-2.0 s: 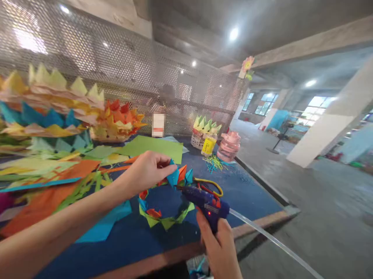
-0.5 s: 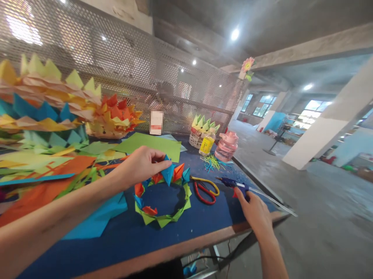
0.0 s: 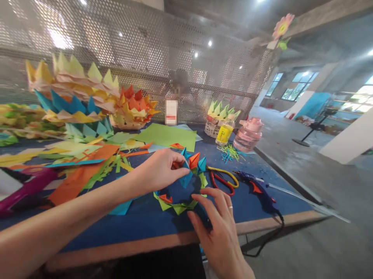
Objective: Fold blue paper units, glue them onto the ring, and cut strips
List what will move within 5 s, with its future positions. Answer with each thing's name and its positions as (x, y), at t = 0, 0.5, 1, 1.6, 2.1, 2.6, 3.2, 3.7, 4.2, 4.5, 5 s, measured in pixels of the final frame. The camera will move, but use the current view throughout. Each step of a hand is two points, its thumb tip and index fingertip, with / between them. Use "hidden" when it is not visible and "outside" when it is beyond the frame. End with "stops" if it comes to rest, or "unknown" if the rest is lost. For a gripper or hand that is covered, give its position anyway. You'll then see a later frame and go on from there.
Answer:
spiked origami ring with green base: (181, 186) (175, 181) (174, 180) (178, 180) (179, 179) (176, 181) (175, 183) (171, 181) (171, 183) (173, 184) (177, 180)
blue folded paper unit: (186, 175) (186, 189) (187, 188) (188, 192) (189, 193) (187, 197) (186, 201) (186, 201) (187, 200) (173, 182) (173, 182)
left hand: (189, 170)/(185, 177) (186, 186)/(179, 193) (186, 189)/(182, 195) (187, 194)/(176, 203) (186, 196)/(184, 205) unknown
right hand: (195, 210)/(193, 198) (192, 210)/(188, 214) (192, 207)/(188, 211) (191, 207)/(195, 208) (190, 205)/(193, 194) (189, 207)/(190, 200) (189, 208)/(189, 204) (190, 208)/(187, 209) (189, 218)/(188, 194) (200, 210)/(192, 190) (190, 203)/(188, 200)

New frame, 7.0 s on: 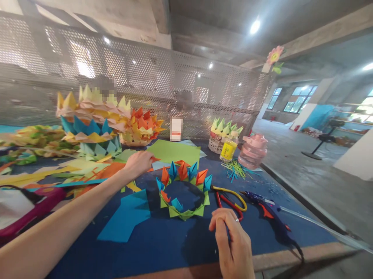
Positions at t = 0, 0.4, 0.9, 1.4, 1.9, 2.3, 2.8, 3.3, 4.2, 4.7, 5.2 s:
dark blue hot glue gun: (268, 208) (268, 208) (268, 208) (268, 208) (268, 208) (268, 208) (272, 211) (269, 218) (235, 206) (232, 213) (230, 213)
orange folded paper unit: hidden (179, 160) (197, 192) (206, 207) (197, 191) (188, 172) (187, 172) (186, 172) (187, 178) (188, 182) (189, 183)
left hand: (153, 160)/(155, 162) (185, 162)/(176, 166) (210, 192)/(198, 194) (214, 227)/(219, 210) (207, 198)/(204, 199) (197, 177)/(196, 178) (196, 177)/(195, 181) (195, 174)/(193, 179) (192, 172)/(192, 181) (193, 175)/(192, 186) (194, 177)/(192, 187)
right hand: (221, 221)/(215, 233) (218, 220)/(212, 234) (206, 218)/(199, 218) (216, 220)/(214, 248) (236, 226)/(231, 239) (287, 221)/(292, 238) (275, 222)/(281, 231) (270, 240)/(257, 233) (226, 217)/(220, 218) (220, 222)/(217, 223) (221, 223)/(217, 228)

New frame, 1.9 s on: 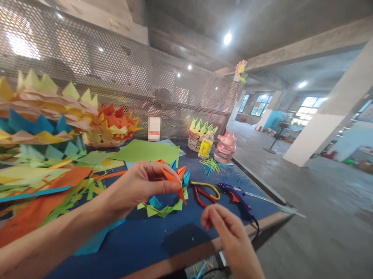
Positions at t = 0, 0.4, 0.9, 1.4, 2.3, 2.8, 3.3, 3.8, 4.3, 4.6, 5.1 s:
dark blue hot glue gun: (237, 195) (237, 195) (237, 195) (234, 199) (208, 193) (206, 200) (204, 200) (205, 201) (204, 202) (203, 201) (245, 188)
orange folded paper unit: (174, 183) (165, 167) (164, 168) (163, 167) (164, 174) (166, 177) (167, 179) (166, 177) (164, 175) (163, 174) (149, 153)
left hand: (182, 188)/(180, 189) (173, 170)/(172, 172) (173, 171)/(172, 175) (171, 169)/(170, 173) (169, 168)/(170, 176) (170, 171)/(170, 182) (171, 172)/(170, 182) (170, 171)/(171, 179) (170, 169)/(169, 178) (170, 167)/(169, 177) (157, 151)/(156, 155)
right hand: (208, 209)/(204, 222) (246, 199)/(251, 213) (239, 203)/(243, 209) (234, 216)/(226, 213) (200, 203)/(195, 207) (196, 209)/(193, 211) (196, 210)/(193, 215) (195, 210)/(194, 210) (196, 211)/(195, 213) (197, 212)/(196, 220) (237, 196)/(240, 203)

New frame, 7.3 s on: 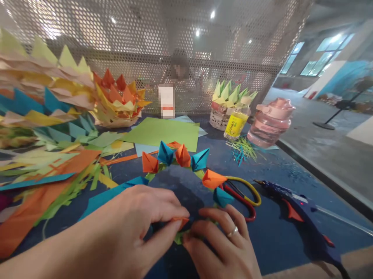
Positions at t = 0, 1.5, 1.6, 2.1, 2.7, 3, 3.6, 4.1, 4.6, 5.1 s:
spiked origami ring with green base: (184, 194) (184, 203) (184, 204) (182, 204) (177, 210) (170, 190) (167, 183) stops
orange folded paper unit: hidden (186, 227) (185, 227) (183, 222) (173, 229) (163, 202) (159, 196) stops
blue paper sheet: outside outside outside outside outside outside outside outside (48, 268) outside
right hand: (194, 229)/(186, 246) (186, 228)/(191, 233) (186, 227)/(191, 232) (185, 233)/(191, 240) (188, 250)/(192, 228) (230, 243)/(226, 232) (217, 241)/(207, 242) (217, 250)/(213, 247) outside outside

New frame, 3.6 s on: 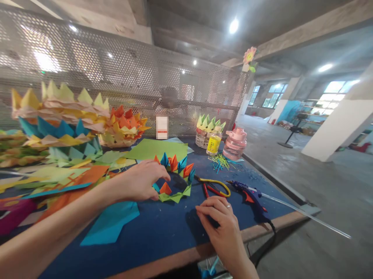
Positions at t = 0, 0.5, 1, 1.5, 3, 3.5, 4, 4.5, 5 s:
blue paper sheet: (105, 229) (105, 229) (99, 232) (84, 192) (60, 238) stops
left hand: (158, 193)/(168, 182) (131, 184)/(132, 188) (110, 218)/(120, 205) (93, 181)/(98, 182) (125, 206)/(131, 191) (126, 207)/(133, 190) (122, 206)/(130, 188) (120, 207)/(130, 188) (124, 215)/(128, 201)
right hand: (201, 210)/(195, 211) (200, 213)/(198, 213) (207, 226)/(208, 222) (205, 230)/(197, 224) (190, 236)/(185, 229) (193, 238)/(188, 232) (192, 238)/(186, 232) stops

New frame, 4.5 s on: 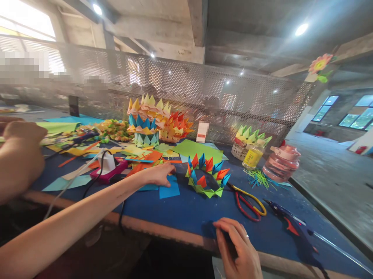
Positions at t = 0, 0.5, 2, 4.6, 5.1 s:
blue paper sheet: (170, 188) (170, 189) (200, 213) (200, 219) (195, 215)
left hand: (168, 186)/(175, 175) (170, 192)/(173, 184) (196, 225)/(204, 222) (182, 231)/(197, 225) (168, 228)/(188, 222)
right hand: (219, 233)/(216, 225) (219, 234)/(215, 226) (206, 233)/(201, 221) (217, 220)/(222, 204) (207, 211)/(202, 202)

